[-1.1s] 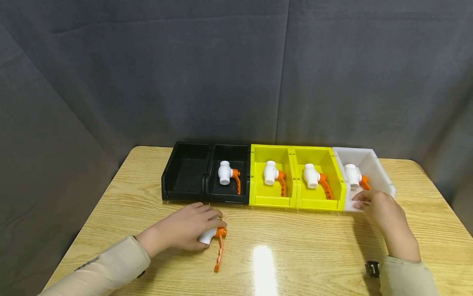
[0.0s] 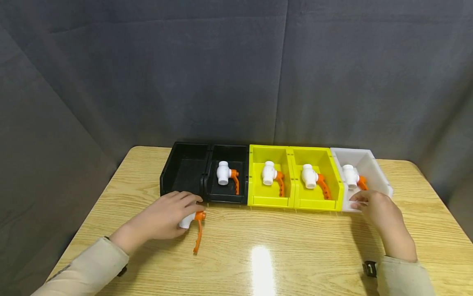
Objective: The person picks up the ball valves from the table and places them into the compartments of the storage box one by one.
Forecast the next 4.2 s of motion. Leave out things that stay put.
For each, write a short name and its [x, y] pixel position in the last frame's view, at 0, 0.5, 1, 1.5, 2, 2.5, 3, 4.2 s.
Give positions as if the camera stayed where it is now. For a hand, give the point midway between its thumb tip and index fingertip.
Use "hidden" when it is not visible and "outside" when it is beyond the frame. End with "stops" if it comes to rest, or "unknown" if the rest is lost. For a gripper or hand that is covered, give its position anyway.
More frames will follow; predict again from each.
white ball valve with orange handle: [191, 218] [184, 207] [178, 194] [176, 182] [182, 172] [180, 167] [182, 164] [191, 169]
left hand: [201, 214] [193, 205] [187, 191] [187, 181] [191, 173] [190, 168] [192, 165] [198, 169]

